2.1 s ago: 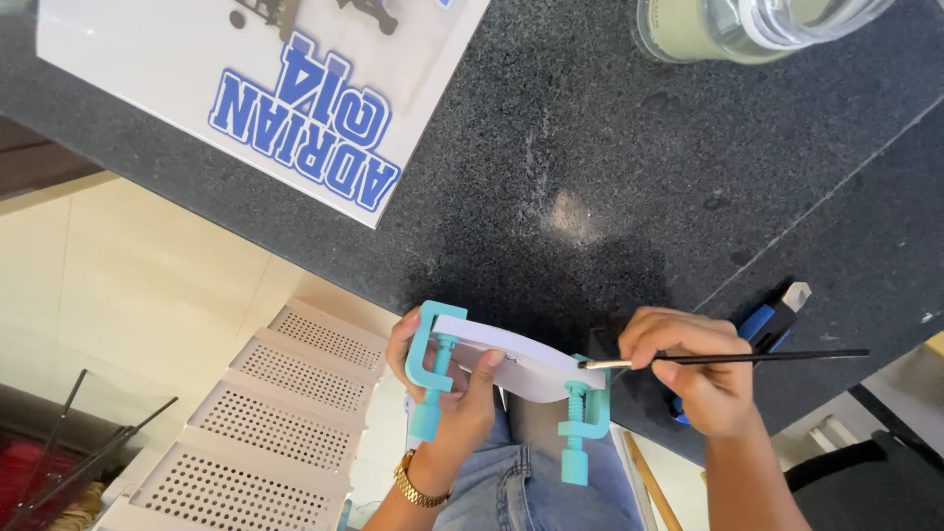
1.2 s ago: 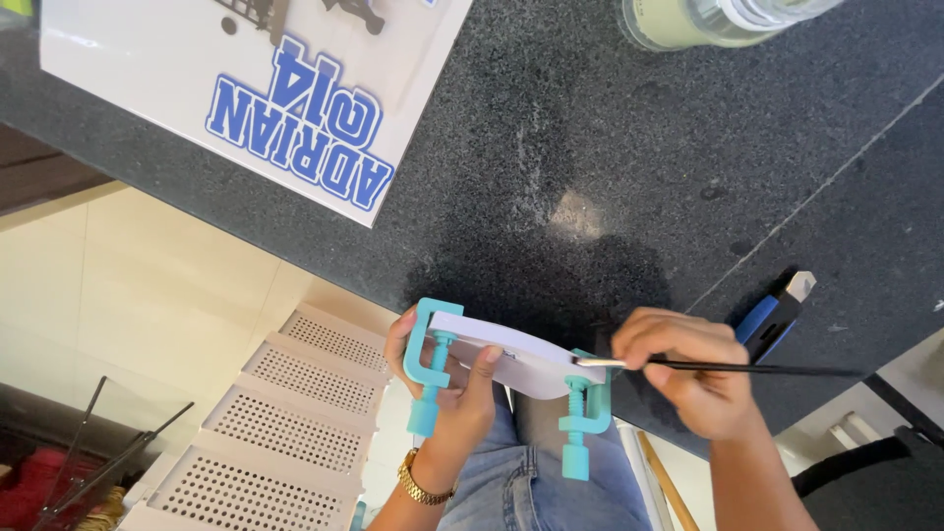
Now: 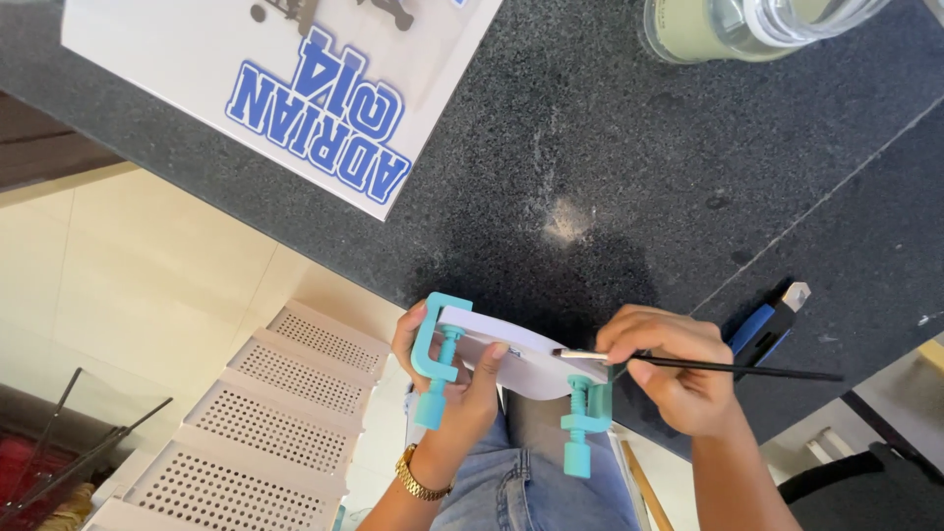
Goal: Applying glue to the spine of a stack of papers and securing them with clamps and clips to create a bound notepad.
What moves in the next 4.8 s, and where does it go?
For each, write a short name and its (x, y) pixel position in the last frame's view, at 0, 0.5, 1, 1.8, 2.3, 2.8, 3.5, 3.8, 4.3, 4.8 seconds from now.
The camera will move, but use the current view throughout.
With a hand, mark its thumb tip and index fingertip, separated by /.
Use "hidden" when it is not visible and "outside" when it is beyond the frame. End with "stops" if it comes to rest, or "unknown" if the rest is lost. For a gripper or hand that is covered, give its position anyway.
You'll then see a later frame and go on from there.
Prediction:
thin black paintbrush: (696, 364) (705, 357) (660, 355) (641, 353) (603, 338) (666, 347) (654, 334) (685, 331) (695, 336) (747, 350)
right hand: (632, 359)/(610, 360) (637, 353)/(617, 358) (597, 352)/(578, 346) (573, 351)/(561, 354) (535, 335)/(519, 337) (596, 346)/(586, 354) (589, 334)/(573, 339) (626, 337)/(601, 338) (637, 344)/(615, 352) (706, 357)/(682, 358)

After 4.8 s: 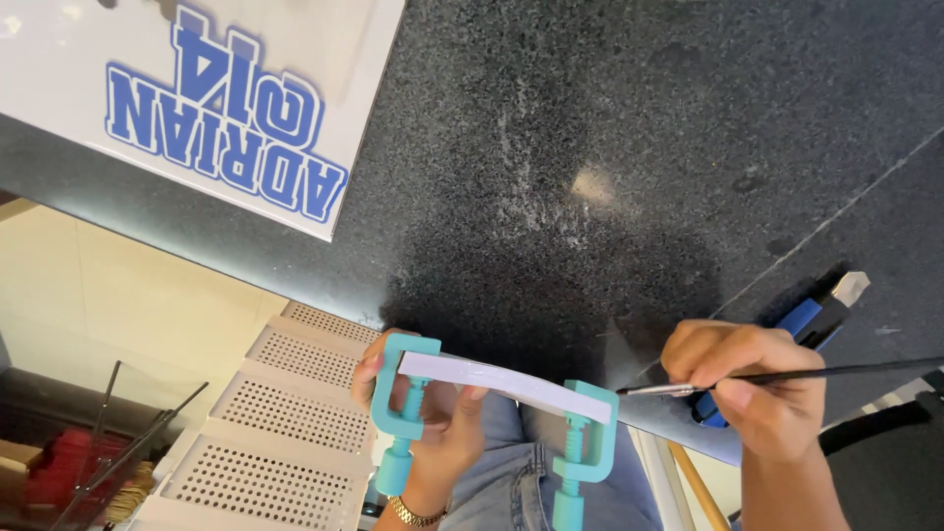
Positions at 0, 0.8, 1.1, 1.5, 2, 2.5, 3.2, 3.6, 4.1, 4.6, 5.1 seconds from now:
white paper stack with two teal clamps: (507, 383) (504, 382) (504, 382) (505, 382) (507, 383) (508, 384) outside outside hidden hidden hidden
thin black paintbrush: (779, 376) (688, 342) (708, 350) (706, 347) (730, 363) (770, 369) outside hidden hidden hidden hidden
left hand: (472, 390)/(379, 355) (472, 390)/(383, 353) (472, 389)/(385, 353) (472, 390)/(384, 353) (473, 388)/(384, 353) (473, 387)/(383, 354) outside outside unknown
right hand: (725, 384)/(695, 382) (624, 350)/(609, 357) (650, 354)/(630, 359) (650, 351)/(630, 358) (671, 366)/(648, 375) (711, 373)/(688, 386) outside unknown

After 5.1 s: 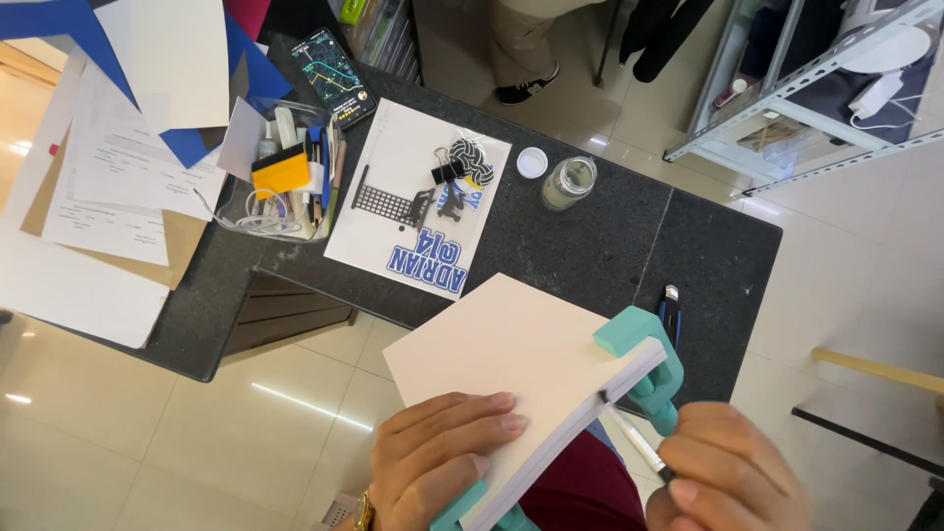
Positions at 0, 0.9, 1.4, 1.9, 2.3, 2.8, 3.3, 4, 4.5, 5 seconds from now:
white paper stack with two teal clamps: (519, 378) (510, 348) (513, 359) (491, 363) (487, 361) (497, 366) (532, 380) (539, 351) stops
thin black paintbrush: (673, 481) (658, 449) (620, 407) (612, 419) (648, 403) (630, 395) (600, 374) (583, 329) (581, 336) (585, 346)
left hand: (477, 502)/(483, 467) (500, 423)/(496, 419) (500, 441)/(505, 425) (495, 446)/(491, 423) (471, 466)/(471, 433) (472, 428)/(466, 411) (529, 378)/(507, 355) (539, 343)/(470, 330) (539, 351)/(465, 331) (542, 354)/(465, 339)
right hand: (667, 495)/(681, 477) (688, 469)/(667, 443) (584, 423)/(589, 426) (553, 424)/(601, 442) (574, 413)/(631, 426) (552, 403)/(603, 397) (557, 385)/(583, 363) (554, 340)/(575, 326) (552, 343)/(568, 331) (553, 346)/(570, 335)

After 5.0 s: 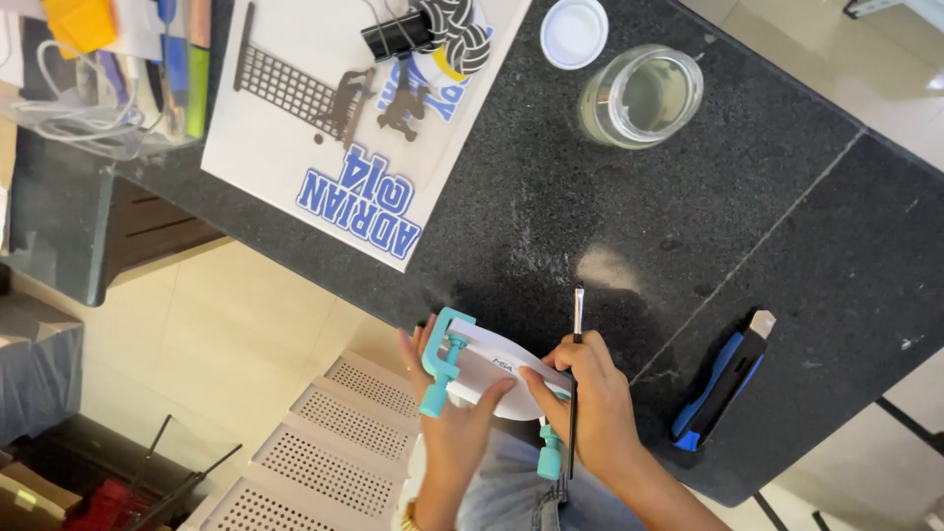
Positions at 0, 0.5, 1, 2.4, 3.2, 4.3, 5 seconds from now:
thin black paintbrush: (575, 391) (579, 381) (587, 378) (785, 338) (796, 142) (824, 118) (677, 270)
left hand: (509, 378)/(399, 333) (508, 358)/(467, 324) (503, 358)/(454, 335) stops
right hand: (528, 372)/(557, 368) (534, 364)/(561, 358) (533, 369)/(570, 364) (774, 354)/(775, 311) (701, 101)/(743, 104) (830, 56)/(814, 136) (655, 271)/(646, 281)

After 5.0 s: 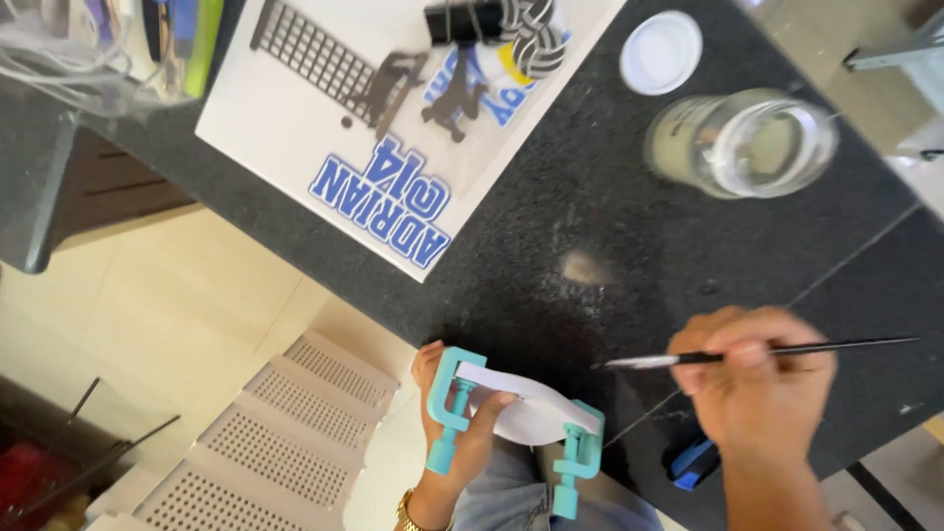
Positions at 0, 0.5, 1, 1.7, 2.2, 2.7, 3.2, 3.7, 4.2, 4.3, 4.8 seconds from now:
thin black paintbrush: (758, 353) (636, 365) (639, 370) (643, 369) (643, 366) (635, 372) (626, 372) (640, 370) (667, 403) (645, 402) (635, 388)
left hand: (511, 392)/(468, 360) (505, 389)/(472, 361) (503, 389)/(471, 361) (504, 391)/(472, 364) (493, 389)/(470, 360) (485, 392)/(469, 362) stops
right hand: (739, 353)/(711, 352) (603, 354)/(601, 375) (604, 359)/(609, 382) (606, 355)/(607, 378) (614, 356)/(609, 369) (612, 366)/(597, 374) (598, 365)/(583, 373) (609, 359)/(598, 377) (623, 390)/(611, 398) (604, 392)/(592, 394) (596, 374)/(585, 380)

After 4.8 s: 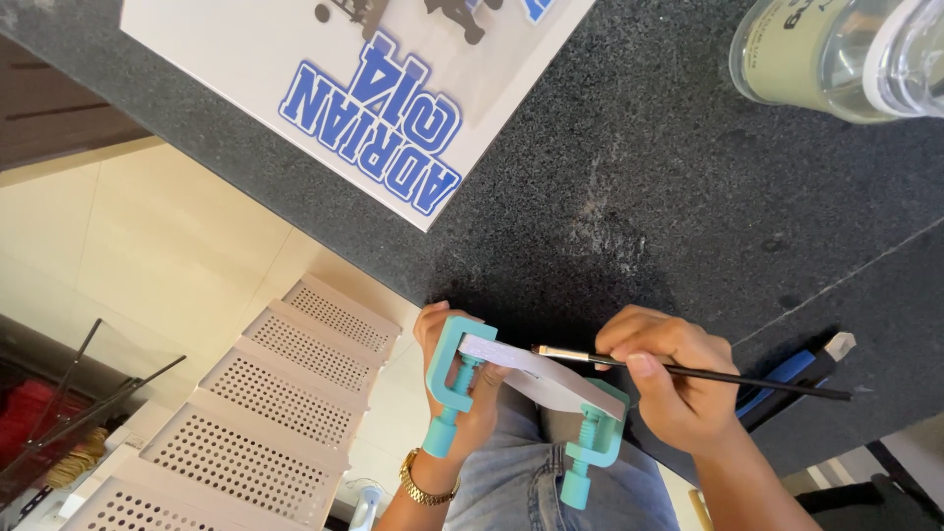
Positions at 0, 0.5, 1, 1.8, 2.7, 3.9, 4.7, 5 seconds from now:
thin black paintbrush: (687, 372) (729, 401) (705, 401) (800, 433) (776, 386) (763, 394) (769, 387) (783, 386)
right hand: (640, 354)/(623, 358) (669, 377)/(653, 383) (650, 382)/(630, 376) (736, 409)/(718, 419) (741, 377)/(726, 395) (732, 368)/(716, 402) (733, 358)/(725, 398) (748, 357)/(746, 398)

